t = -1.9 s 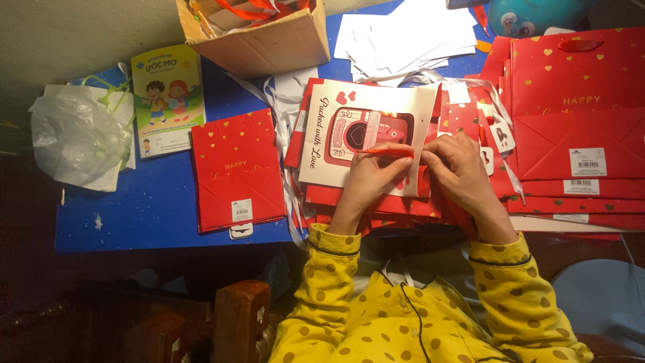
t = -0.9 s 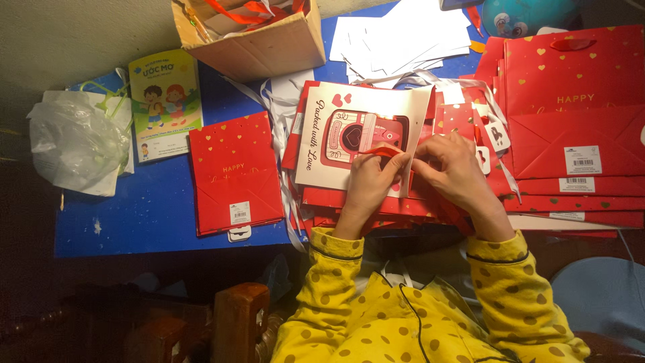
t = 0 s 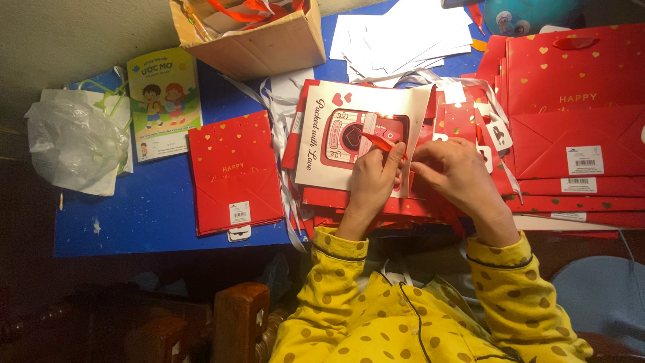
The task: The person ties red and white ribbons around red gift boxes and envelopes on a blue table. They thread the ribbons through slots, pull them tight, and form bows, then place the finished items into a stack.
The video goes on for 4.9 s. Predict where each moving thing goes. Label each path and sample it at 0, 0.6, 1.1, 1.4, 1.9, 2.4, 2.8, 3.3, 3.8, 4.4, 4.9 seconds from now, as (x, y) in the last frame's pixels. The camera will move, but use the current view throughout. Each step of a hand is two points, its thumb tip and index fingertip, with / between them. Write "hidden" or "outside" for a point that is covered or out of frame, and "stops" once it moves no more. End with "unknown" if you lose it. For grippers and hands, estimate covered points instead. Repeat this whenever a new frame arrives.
red ribbon: (389, 147) (396, 141) (389, 137) (393, 136) (384, 139) (387, 141) (383, 138) (383, 137) (378, 137) (379, 131) (378, 131)
left hand: (404, 144)/(397, 166) (408, 157)/(402, 160) (398, 147)/(394, 151) (408, 157)/(408, 154) (401, 151)/(399, 148) (409, 159)/(407, 156) (408, 154)/(398, 164) (408, 156)/(405, 157) (403, 149)/(401, 151) (407, 156)/(406, 156) (405, 156)/(404, 157)

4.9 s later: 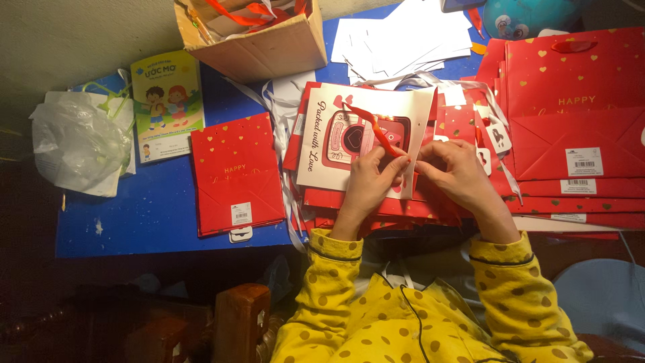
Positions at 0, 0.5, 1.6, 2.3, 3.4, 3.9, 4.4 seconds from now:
red ribbon: (378, 132) (374, 127) (369, 134) (366, 134) (383, 121) (387, 113) (380, 113)
right hand: (417, 163)/(421, 160) (419, 163)/(421, 160) (419, 163)/(420, 162) (419, 163)/(420, 163) (421, 163)/(422, 160) (421, 162)/(421, 157) (426, 150)/(420, 155)

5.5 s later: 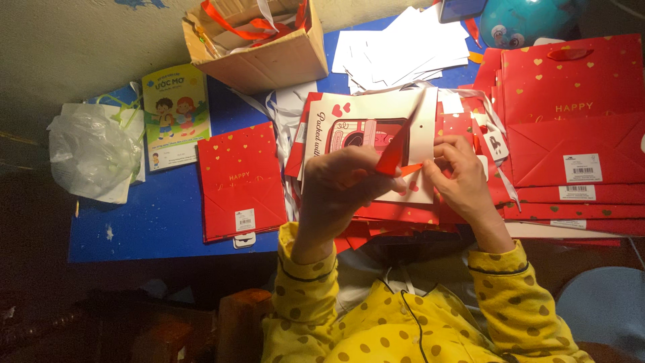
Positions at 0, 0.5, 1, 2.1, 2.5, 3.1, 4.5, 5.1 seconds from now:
cream and red camera-print gift bag: (368, 144) (368, 146) (364, 160) (364, 172) stops
red ribbon: (396, 156) (411, 195) (407, 220) (407, 240) (404, 236) (406, 237) (401, 211) (400, 215)
left hand: (391, 183)/(390, 173) (383, 150)/(393, 147) (402, 127)/(409, 136) (404, 148)/(403, 161) (402, 142)/(404, 156) (406, 144)/(406, 157) stops
right hand: (426, 163)/(426, 156) (424, 163)/(424, 153) (425, 171)/(425, 155) (427, 172)/(418, 145) (427, 161)/(412, 140) (420, 151)/(416, 139) (428, 142)/(427, 129) (423, 146)/(423, 141)

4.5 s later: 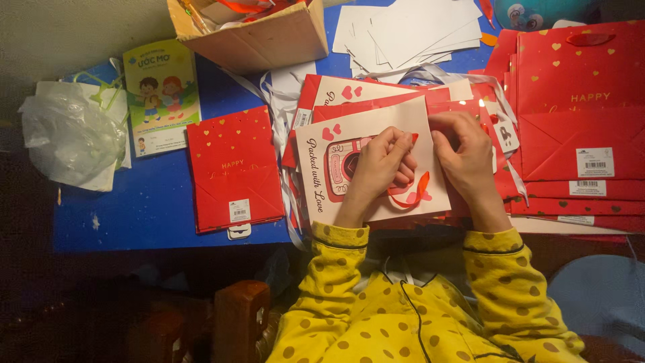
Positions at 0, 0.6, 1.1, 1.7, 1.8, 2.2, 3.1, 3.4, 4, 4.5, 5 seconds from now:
red ribbon: (405, 205) (403, 208) (405, 201) (405, 201) (405, 201) (404, 200) (409, 184) (409, 184) (410, 181) (408, 169) (410, 152)
left hand: (409, 136)/(410, 149) (408, 135)/(413, 152) (413, 141)/(419, 149) (417, 152)/(414, 153) (417, 151)/(414, 153) (422, 146)/(410, 152) (418, 138)/(412, 150) (409, 135)/(410, 150) (415, 137)/(413, 151) (414, 135)/(416, 149) (400, 138)/(408, 141)
right hand: (436, 133)/(435, 119) (430, 137)/(430, 131) (434, 128)/(436, 118) (428, 141)/(425, 127) (427, 141)/(426, 129) (427, 141)/(428, 133) (432, 137)/(432, 113) (421, 142)/(422, 126) (434, 129)/(438, 127) (427, 137)/(427, 130) (434, 131)/(436, 130)

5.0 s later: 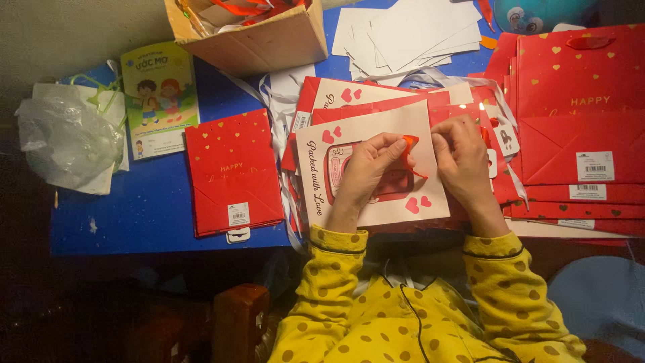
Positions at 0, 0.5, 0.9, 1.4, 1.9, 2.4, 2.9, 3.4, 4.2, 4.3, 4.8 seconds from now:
cream and red camera-print gift bag: (370, 166) (370, 166) (372, 168) (371, 168) (379, 186) (372, 186) (363, 215) (342, 201) (339, 198) (338, 197) (366, 136)
red ribbon: (409, 156) (416, 161) (457, 137) (437, 149) (425, 172) (411, 198) (395, 228) (393, 206) (379, 210) (378, 210) hidden
left hand: (399, 142)/(408, 145) (413, 145)/(411, 146) (438, 152)/(425, 152) (422, 159)/(409, 132) (424, 205)/(422, 178) (386, 185)/(377, 169) (426, 230)/(414, 209) (414, 233)/(393, 164) (390, 221)/(387, 160) (397, 222)/(386, 163) (329, 251)/(320, 246)
right hand: (434, 135)/(435, 134) (456, 124)/(453, 127) (479, 120)/(474, 120) (484, 155)/(468, 137) (465, 163)/(414, 167) (491, 197)/(487, 168) (446, 196)/(443, 184) (418, 195)/(407, 165) (402, 206)/(397, 188) (403, 204)/(396, 188) (437, 174)/(429, 163)

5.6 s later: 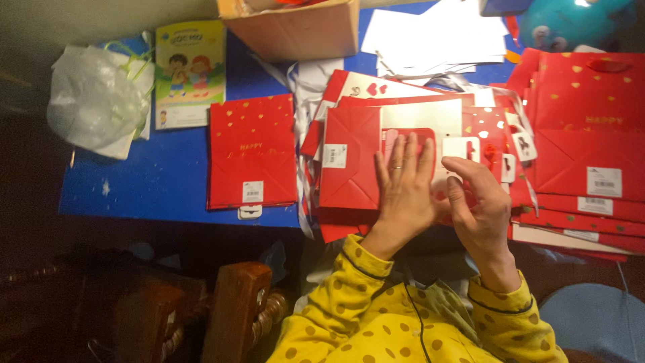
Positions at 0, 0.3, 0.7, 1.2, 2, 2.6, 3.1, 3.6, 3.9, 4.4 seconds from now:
cream and red camera-print gift bag: (393, 154) (392, 153) (388, 150) (389, 156) (391, 159) (391, 159) (391, 159) (391, 159) (390, 160) (380, 159)
white ribbon: hidden hidden hidden (311, 172) (396, 186) (423, 178) (451, 179) (497, 237) (523, 230) (487, 240)
small bunch of white ribbons: hidden hidden hidden (298, 129) (336, 165) (331, 160) (332, 160) (338, 169) stops
left hand: (454, 194)/(426, 140) (432, 180)/(430, 137) (306, 170)/(302, 160) (314, 170)/(309, 155) (384, 181)/(386, 162) (331, 162)/(321, 146) (345, 168)/(351, 167) (441, 213)/(445, 199) (459, 184)/(426, 130) (425, 173)/(414, 164)
right hand: (449, 178)/(448, 160) (439, 175)/(435, 157) (393, 184)/(381, 172) (391, 206)/(384, 189) (420, 218)/(412, 208) (503, 198)/(506, 198) (562, 189)/(560, 186) (599, 212)/(603, 206) (571, 198)/(576, 187) (481, 170)/(483, 161)

